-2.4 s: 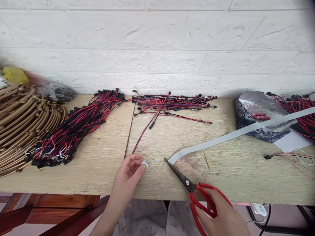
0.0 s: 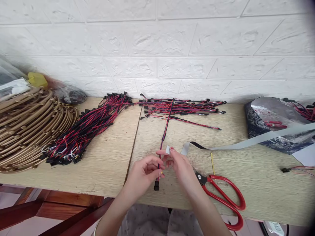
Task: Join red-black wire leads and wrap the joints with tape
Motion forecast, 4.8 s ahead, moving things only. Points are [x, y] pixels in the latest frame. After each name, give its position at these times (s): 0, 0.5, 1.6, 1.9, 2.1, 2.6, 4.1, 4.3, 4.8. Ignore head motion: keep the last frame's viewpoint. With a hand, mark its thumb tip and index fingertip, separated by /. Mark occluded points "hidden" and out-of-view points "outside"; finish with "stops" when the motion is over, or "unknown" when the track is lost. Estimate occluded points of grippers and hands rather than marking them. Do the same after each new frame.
red-black wire harness: [162, 141] [164, 138] [177, 125] [177, 125] [177, 126] [180, 127] [180, 122] [180, 122] [180, 125]
small grey tape piece: [168, 150] [173, 134] [179, 123] [179, 124] [180, 124] [184, 125] hidden hidden hidden
left hand: [164, 171]/[163, 167] [170, 152]/[168, 150] [181, 135]/[182, 117] [183, 135]/[183, 117] [185, 135]/[184, 116] [187, 136]/[188, 117] [177, 135]/[185, 122] stops
right hand: [170, 146]/[157, 153] [172, 131]/[158, 137] [179, 121]/[179, 127] [180, 121]/[178, 127] [180, 121]/[179, 128] [184, 127]/[184, 131] [176, 130]/[179, 135] [177, 131]/[182, 136] [177, 129]/[179, 133]

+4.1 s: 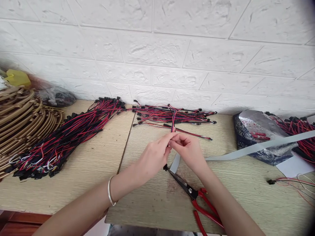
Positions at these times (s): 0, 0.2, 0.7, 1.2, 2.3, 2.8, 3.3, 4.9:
long grey tape strip: [245, 151] [245, 151] [245, 151] [245, 151] [245, 151] [245, 151] [245, 151] [254, 153]
red-black wire harness: [173, 132] [173, 132] [172, 135] [171, 135] [165, 136] [140, 146] [142, 145] [142, 148]
left hand: [169, 146]/[178, 133] [170, 147]/[178, 134] [169, 148]/[179, 133] [168, 150]/[179, 134] [172, 140]/[168, 143] [145, 158]/[139, 163] [148, 165]/[147, 164] [173, 193]/[168, 170]
right hand: [169, 141]/[172, 146] [169, 142]/[174, 147] [170, 140]/[171, 145] [168, 142]/[168, 145] [183, 131]/[186, 141] [210, 223]/[206, 215] [213, 218]/[204, 204] unknown

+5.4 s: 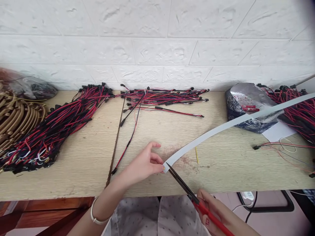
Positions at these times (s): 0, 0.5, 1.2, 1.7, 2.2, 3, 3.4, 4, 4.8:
red-handled scissors: [198, 204] [197, 199] [198, 199] [199, 177] [191, 173] [183, 168] stops
red-black wire harness: [133, 133] [133, 133] [133, 133] [133, 133] [133, 133] [133, 133] [133, 133] [133, 127] [149, 136]
small grey tape piece: hidden hidden hidden [157, 165] [153, 157] [157, 156] [165, 161] [174, 120] hidden
left hand: [166, 169]/[162, 149] [165, 170]/[162, 148] [165, 170]/[161, 149] [156, 165]/[152, 145] [153, 159]/[149, 143] [156, 156]/[152, 142] [162, 158]/[159, 138] [134, 128]/[134, 130] [157, 136]/[150, 138]
right hand: [196, 214]/[203, 216] [196, 208]/[207, 207] [194, 209]/[209, 205] [200, 189]/[215, 188] [191, 186]/[205, 190] [190, 178]/[189, 184] [167, 156]/[167, 162] [176, 115]/[177, 123] [171, 93]/[160, 97]

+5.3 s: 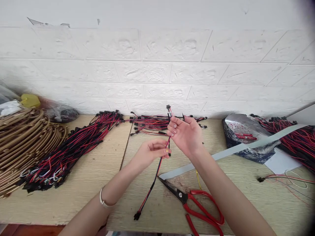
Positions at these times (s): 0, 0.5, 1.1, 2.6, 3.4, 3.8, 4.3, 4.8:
red-black wire harness: [161, 159] [161, 153] [164, 153] [167, 152] [166, 154] [166, 157] [172, 153] [171, 153]
small grey tape piece: hidden [179, 119] [170, 125] [168, 128] [164, 131] [166, 130] [168, 129] [167, 132]
left hand: [173, 152]/[169, 146] [168, 134]/[163, 133] [169, 134]/[168, 126] [171, 136]/[170, 121] [162, 135]/[169, 125] [160, 137]/[168, 126] [163, 130]/[163, 125] [167, 132]/[166, 130]
right hand: [183, 117]/[174, 120] [181, 117]/[182, 119] [171, 123]/[172, 128] [169, 126]/[167, 129] [165, 130]/[165, 135] [163, 134]/[164, 137] [167, 129]/[170, 132] [166, 132]/[168, 136]

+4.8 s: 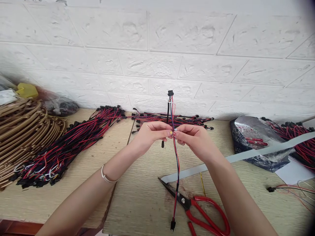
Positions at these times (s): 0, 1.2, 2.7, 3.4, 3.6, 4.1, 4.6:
red-black wire harness: [177, 157] [176, 157] [182, 145] [183, 145] [183, 145] [183, 147] [177, 137]
left hand: [174, 133]/[173, 131] [168, 132]/[167, 132] [170, 129]/[169, 127] [173, 132]/[171, 130] [173, 132]/[171, 131] [169, 127]/[165, 137] [163, 118]/[161, 129]
right hand: [173, 134]/[174, 137] [169, 135]/[170, 135] [165, 133]/[171, 135] [175, 130]/[172, 136] [174, 132]/[176, 139] [169, 134]/[173, 141] [163, 139]/[169, 141]

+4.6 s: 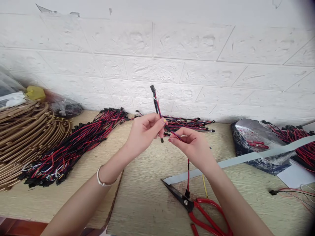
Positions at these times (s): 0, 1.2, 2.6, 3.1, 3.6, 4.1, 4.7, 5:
red-black wire harness: [180, 138] [180, 139] [181, 139] [183, 135] [180, 136] [182, 138] [150, 170] [131, 188]
left hand: [168, 120]/[166, 131] [181, 136]/[181, 135] [182, 134]/[179, 135] [180, 132]/[179, 130] [181, 132]/[177, 132] [185, 132]/[179, 138] [152, 147]/[148, 157] [127, 153]/[126, 162]
right hand: [167, 140]/[173, 142] [179, 139]/[181, 145] [176, 138]/[177, 146] [179, 136]/[179, 137] [179, 138]/[175, 143] [184, 139]/[177, 142] [161, 180]/[156, 166] [157, 163]/[152, 158]

